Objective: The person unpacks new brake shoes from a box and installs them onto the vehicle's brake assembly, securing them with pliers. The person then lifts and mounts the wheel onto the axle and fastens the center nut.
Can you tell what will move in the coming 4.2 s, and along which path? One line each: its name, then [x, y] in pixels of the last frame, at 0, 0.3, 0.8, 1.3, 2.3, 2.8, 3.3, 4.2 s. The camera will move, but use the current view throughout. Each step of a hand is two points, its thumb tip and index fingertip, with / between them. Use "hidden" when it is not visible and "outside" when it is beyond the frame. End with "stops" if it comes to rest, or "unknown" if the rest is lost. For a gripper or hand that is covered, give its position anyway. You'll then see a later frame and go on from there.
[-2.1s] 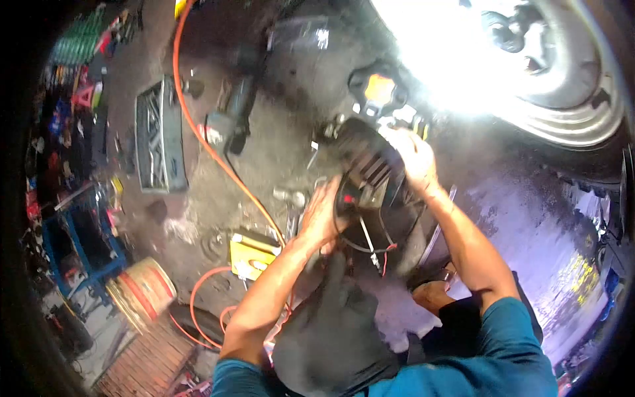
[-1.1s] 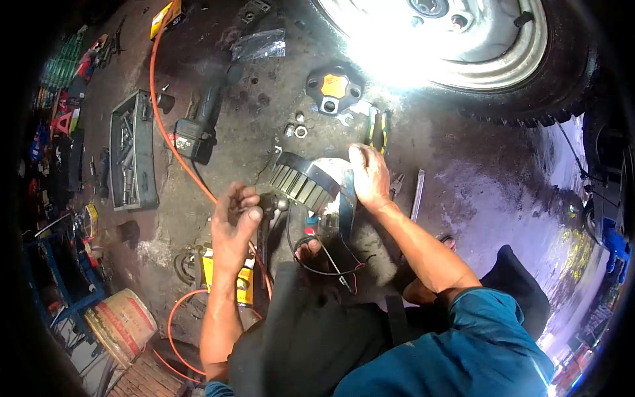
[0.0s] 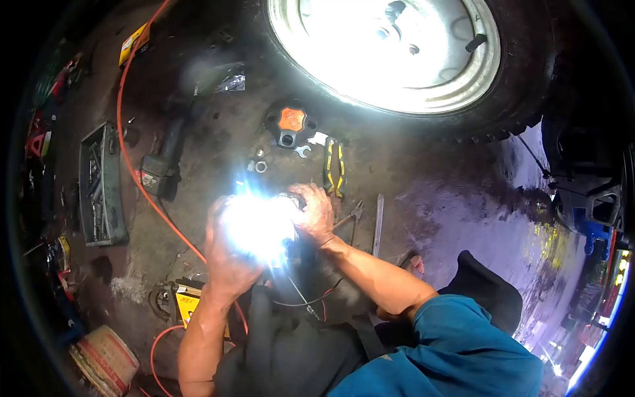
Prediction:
large steel center nut: [261, 167] [261, 167] [261, 167] [261, 167] [301, 79] hidden hidden [380, 37]
left hand: [274, 240]/[249, 206] [272, 240]/[242, 196] [253, 219]/[221, 178] [247, 180]/[250, 159] [305, 65]/[308, 72] [382, 54]/[367, 54] [383, 44]/[368, 38] [392, 46]/[368, 40]
right hand: [286, 202]/[293, 190] [285, 202]/[294, 190] [321, 161]/[324, 159] [341, 162]/[341, 162] [316, 71]/[312, 64] [372, 119]/[377, 104] [377, 177]/[376, 165] [360, 173]/[359, 162]

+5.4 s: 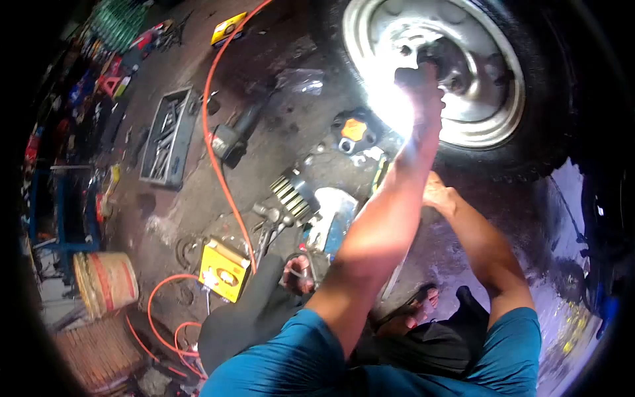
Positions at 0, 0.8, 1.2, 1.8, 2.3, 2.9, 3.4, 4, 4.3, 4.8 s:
small steel lug nut: [319, 148] [319, 148] [319, 148] [319, 148] hidden hidden [445, 77] [455, 85] [460, 85] [459, 90]
small steel lug nut: [309, 160] [309, 160] [309, 160] [309, 160] hidden hidden [306, 114] [371, 57] [396, 56] [411, 56]
left hand: [428, 67]/[427, 76] [437, 73]/[420, 69] [434, 74]/[423, 76] [436, 84]/[428, 65] [312, 123]/[305, 123] [310, 163]/[313, 156] [306, 109]/[304, 113] [370, 57]/[368, 59] [400, 56]/[397, 65] [411, 50]/[406, 67]
right hand: [401, 188]/[402, 184] [396, 185]/[397, 180] [395, 187]/[397, 183] [381, 182]/[384, 178] [327, 158]/[324, 151] [365, 119]/[361, 116] [455, 81]/[441, 67] [450, 89]/[441, 85] [441, 83]/[438, 78] [455, 87]/[443, 80]

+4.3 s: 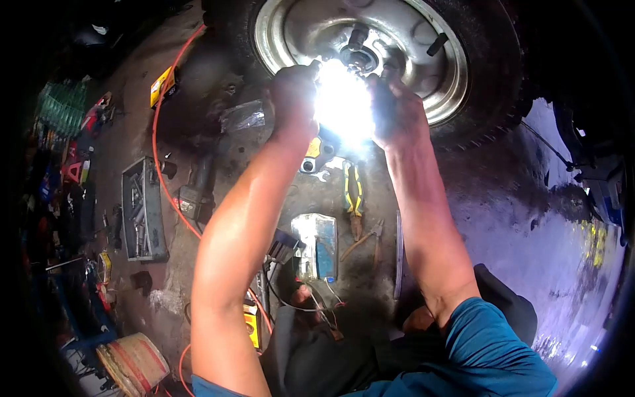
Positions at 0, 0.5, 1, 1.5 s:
small steel lug nut: [316, 65] [333, 58] hidden hidden
left hand: [321, 62]/[322, 73] [331, 51]/[332, 71] [329, 62]/[329, 62] [328, 64]/[318, 54]
right hand: [371, 75]/[367, 70] [389, 72]/[375, 70] [399, 102]/[387, 71] [395, 82]/[375, 74]

